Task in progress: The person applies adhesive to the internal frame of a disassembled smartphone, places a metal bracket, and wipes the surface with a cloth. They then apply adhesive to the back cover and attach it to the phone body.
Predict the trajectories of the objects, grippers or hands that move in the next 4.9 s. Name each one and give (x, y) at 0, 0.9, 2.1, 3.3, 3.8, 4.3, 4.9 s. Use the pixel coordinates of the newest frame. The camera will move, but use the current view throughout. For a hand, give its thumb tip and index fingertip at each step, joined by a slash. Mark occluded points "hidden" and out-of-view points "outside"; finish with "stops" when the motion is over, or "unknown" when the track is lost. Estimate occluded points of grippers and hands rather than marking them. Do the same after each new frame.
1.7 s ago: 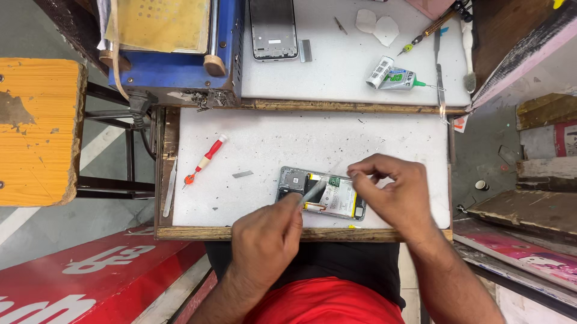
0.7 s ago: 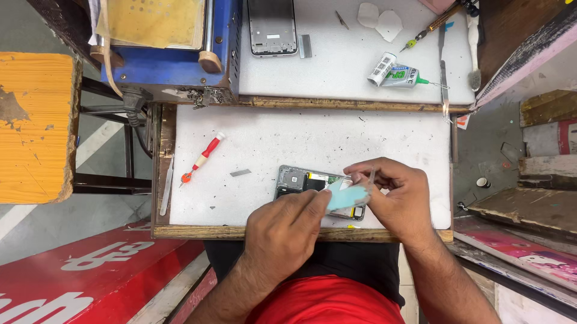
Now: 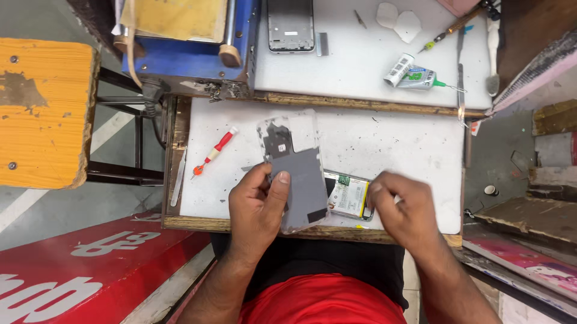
phone back cover, teal and clear with gray lining: (293, 173) (283, 174) (271, 221) (306, 252) (310, 258) (223, 173) (233, 172)
opened smartphone body: (337, 193) (337, 193) (337, 193) (337, 193) (337, 193) (337, 193) (319, 189)
left hand: (286, 177)/(288, 173) (302, 188)/(313, 195) (308, 212)/(306, 206) (323, 226)/(320, 212) (326, 231)/(322, 208) (249, 175)/(241, 166) (230, 181)/(218, 151)
right hand: (378, 186)/(371, 198) (313, 233)/(311, 231) (317, 233)/(311, 230) (316, 231)/(311, 224) (314, 222)/(320, 223) (338, 239)/(333, 244) (329, 214)/(328, 170)

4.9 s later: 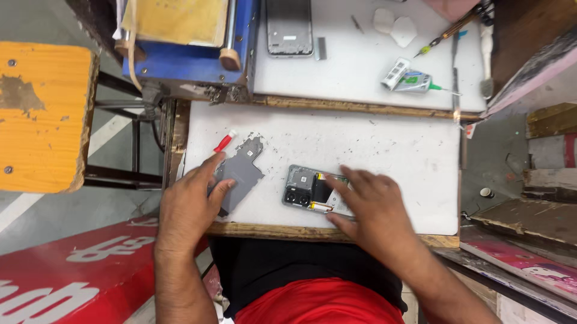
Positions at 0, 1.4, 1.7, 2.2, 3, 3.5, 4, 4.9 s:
phone back cover, teal and clear with gray lining: (236, 174) (257, 165) stops
opened smartphone body: (322, 191) (335, 183) (329, 185) stops
glue tube with green nozzle: (409, 80) (411, 78) (334, 179) (275, 188) (244, 188) (252, 193) (276, 217) (286, 218)
left hand: (232, 183)/(220, 154) (294, 183)/(291, 166) (286, 211)/(282, 176) (270, 195)/(267, 176) (242, 194)/(243, 180) (242, 189)/(246, 183) (272, 222)/(271, 207) (276, 215)/(280, 208)
right hand: (331, 216)/(330, 172) (414, 99)/(424, 71) (352, 190)/(358, 165) (363, 250)/(364, 254) (326, 218)/(332, 217) (308, 233)/(320, 229) (306, 243)/(319, 236) (307, 242)/(320, 236)

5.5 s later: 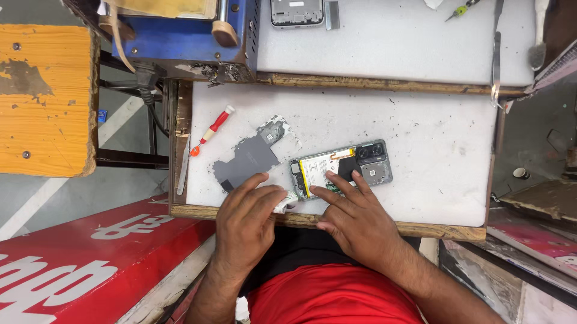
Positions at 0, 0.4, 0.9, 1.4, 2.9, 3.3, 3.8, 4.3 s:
glue tube with green nozzle: (285, 202) (290, 205) (286, 199) (283, 188) (285, 168) (296, 164) (309, 161) (327, 157)
left hand: (270, 202)/(282, 189) (280, 201)/(285, 194) (273, 195)/(282, 188) (269, 188)/(278, 178) (265, 168)/(279, 155) (276, 168)/(290, 152) (291, 163)/(305, 152) (311, 155)/(322, 147)
right hand: (318, 228)/(333, 224) (318, 227)/(333, 223) (318, 227)/(331, 224) (318, 228)/(331, 223) (330, 238)/(335, 233) (331, 239)/(336, 233) stops

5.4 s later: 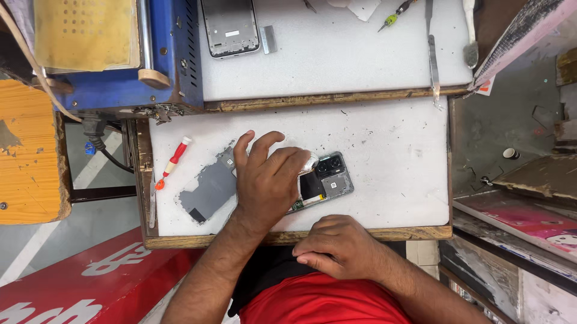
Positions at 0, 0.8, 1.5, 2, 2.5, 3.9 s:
glue tube with green nozzle: (309, 162) (327, 156) (337, 158) (339, 166) (344, 176) (334, 196)
thin metal nozzle pin: hidden (300, 274) (313, 282) (314, 287) (313, 290) (301, 282)
left hand: (294, 159)/(305, 153) (312, 151)/(324, 147) (324, 150)/(334, 148) (322, 162)/(336, 156) (326, 171)/(340, 166) (320, 193)/(330, 187)
right hand: (300, 264)/(300, 255) (309, 277)/(315, 271) (318, 284)/(323, 277) (321, 290)/(320, 282) (321, 288)/(319, 283) (310, 280)/(308, 276)

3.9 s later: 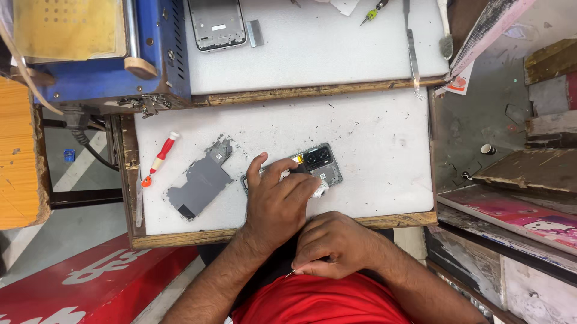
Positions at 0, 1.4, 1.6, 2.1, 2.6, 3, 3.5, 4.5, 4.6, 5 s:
glue tube with green nozzle: (320, 188) (273, 207) (266, 210) (247, 217) (232, 221) (225, 219) (222, 208) (265, 219) (285, 216) (294, 207)
thin metal nozzle pin: (290, 274) (278, 278) (275, 278) (279, 266) hidden hidden hidden (328, 212) (337, 208) (340, 206)
left hand: (307, 185)/(316, 178) (269, 205)/(277, 197) (266, 205)/(273, 197) (246, 217)/(256, 204) (232, 219)/(244, 207) (231, 215)/(239, 205) (227, 209)/(231, 194) (276, 219)/(280, 207) (293, 215)/(300, 205) (296, 207)/(306, 196)
right hand: (299, 272)/(297, 269) (299, 272)/(299, 268) (301, 273)/(300, 269) (308, 259)/(306, 255) (336, 231)/(344, 230) (343, 223)/(345, 215) (344, 215)/(339, 211) (352, 207)/(350, 203) (352, 202)/(350, 200) (352, 201)/(351, 199)

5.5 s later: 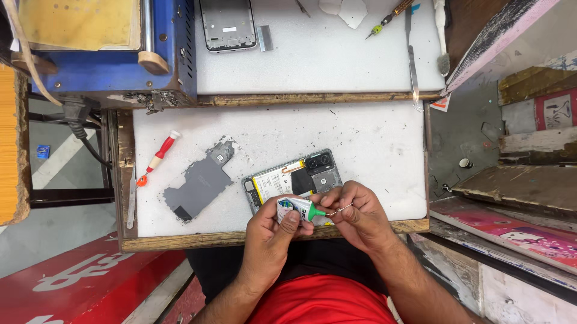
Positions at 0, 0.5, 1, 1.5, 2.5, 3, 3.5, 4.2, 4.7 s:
phone back cover, teal and clear with gray lining: (202, 182) (202, 182) (202, 182) (205, 177) (252, 190) (303, 221) (325, 241) (290, 178) (301, 174)
glue tube with green nozzle: (296, 210) (301, 211) (327, 178) (400, 51) (414, 33) stops
thin metal nozzle pin: (341, 210) (342, 213) hidden hidden outside stops
left hand: (293, 212)/(302, 202) (299, 214)/(305, 205) (268, 204)/(253, 172) (213, 207)/(188, 170) (253, 214)/(249, 206) (284, 252)/(266, 231) (309, 279)/(311, 218) (278, 212)/(264, 174) (296, 205)/(286, 168)
right hand: (346, 210)/(343, 207) (341, 218)/(339, 212) (365, 171)/(366, 167) (441, 49)/(450, 42) (274, 216)/(277, 210) (291, 224)/(282, 217) (295, 227)/(287, 222) (380, 164)/(370, 164) (348, 170)/(345, 150)

